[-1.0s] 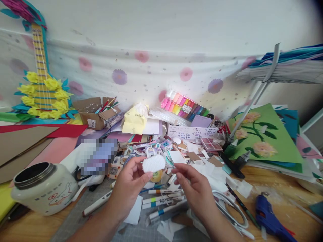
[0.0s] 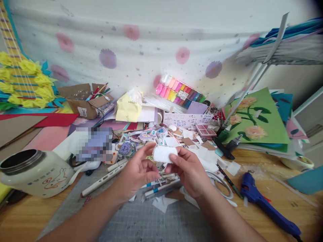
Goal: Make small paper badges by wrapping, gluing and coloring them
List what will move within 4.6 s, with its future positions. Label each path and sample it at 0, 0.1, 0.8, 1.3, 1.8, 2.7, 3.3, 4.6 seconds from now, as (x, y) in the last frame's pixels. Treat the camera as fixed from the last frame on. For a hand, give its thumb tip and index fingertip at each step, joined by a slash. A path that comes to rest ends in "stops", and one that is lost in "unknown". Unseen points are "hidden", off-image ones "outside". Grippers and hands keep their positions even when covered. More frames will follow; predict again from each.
white oval paper badge: (165, 155) (164, 157) (192, 137) (186, 151) (179, 153) (161, 159) (161, 161) (157, 155)
left hand: (161, 173)/(157, 147) (166, 175)/(164, 152) (128, 160)/(134, 146) (186, 171)/(181, 150) (164, 162)/(158, 169) (155, 165)/(155, 151) (155, 167)/(153, 150) (155, 160)/(151, 149)
right hand: (169, 155)/(169, 157) (171, 154)/(170, 157) (199, 139)/(201, 140) (195, 150)/(188, 145) (187, 152)/(184, 151) (167, 157)/(166, 156) (169, 161)/(172, 151) (177, 150)/(174, 146)

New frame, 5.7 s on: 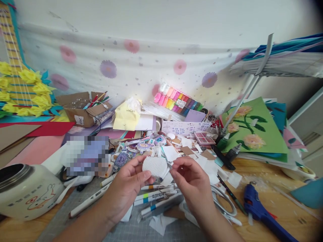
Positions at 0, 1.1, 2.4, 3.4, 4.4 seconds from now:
white oval paper badge: (155, 167) (158, 174) (157, 177) (157, 174) (159, 178)
left hand: (151, 169)/(151, 158) (154, 177)/(156, 162) (154, 181)/(157, 166) (154, 177)/(155, 165) (157, 186)/(152, 168)
right hand: (172, 171)/(175, 164) (173, 184)/(175, 185) (172, 185)/(174, 189) (173, 179)/(174, 180) (177, 180)/(177, 185)

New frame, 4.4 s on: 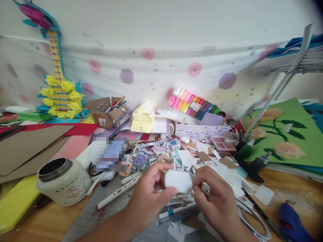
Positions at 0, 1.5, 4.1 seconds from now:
white oval paper badge: (178, 182) (172, 174) (149, 147)
left hand: (176, 189)/(170, 170) (170, 183)/(166, 168) (153, 153)/(143, 143)
right hand: (197, 185)/(197, 191) (190, 180)/(184, 177) (182, 191)/(179, 191)

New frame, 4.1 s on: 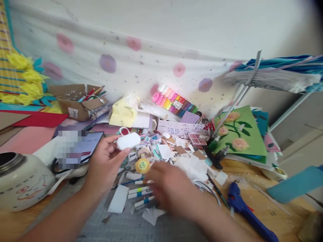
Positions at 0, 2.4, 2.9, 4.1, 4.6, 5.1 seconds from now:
white oval paper badge: (129, 141) (136, 145) (137, 146) (145, 156) (148, 156) (152, 161)
white marker with purple tip: hidden hidden hidden (186, 180) (176, 178) (169, 175)
white tissue sheet: (192, 167) hidden (168, 154) (166, 155) stops
left hand: (132, 147)/(122, 137) (136, 152)/(129, 140) (137, 153)/(131, 140) (143, 161)/(139, 151) (148, 162)/(146, 157) (147, 164)/(151, 164)

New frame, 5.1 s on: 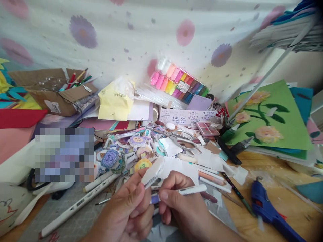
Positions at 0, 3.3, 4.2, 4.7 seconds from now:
white oval paper badge: (153, 172) hidden (169, 182) (168, 181)
white marker with purple tip: (179, 192) hidden (202, 193) (201, 192)

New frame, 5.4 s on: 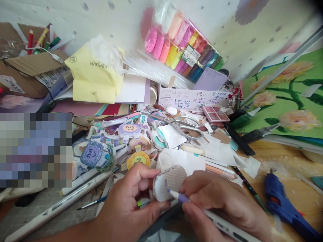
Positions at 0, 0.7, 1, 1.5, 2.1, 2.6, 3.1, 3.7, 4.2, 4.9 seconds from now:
white marker with purple tip: (220, 222) (230, 209) (232, 214) (210, 215) (221, 220) (216, 219) (218, 222) (217, 215) (226, 216) (214, 215)
left hand: (170, 201)/(160, 180) (168, 204)/(159, 182) (169, 201)/(158, 179) (171, 205)/(161, 184) (168, 204)/(160, 182) (172, 207)/(162, 185) (173, 209)/(162, 187) (173, 208)/(161, 186) stops
right hand: (185, 206)/(190, 215) (194, 187)/(198, 195) (197, 191)/(203, 205) (184, 202)/(189, 205) (195, 199)/(201, 217) (191, 200)/(199, 212) (185, 208)/(191, 219) (184, 199)/(189, 208) (195, 196)/(200, 213) (188, 204)/(192, 213)

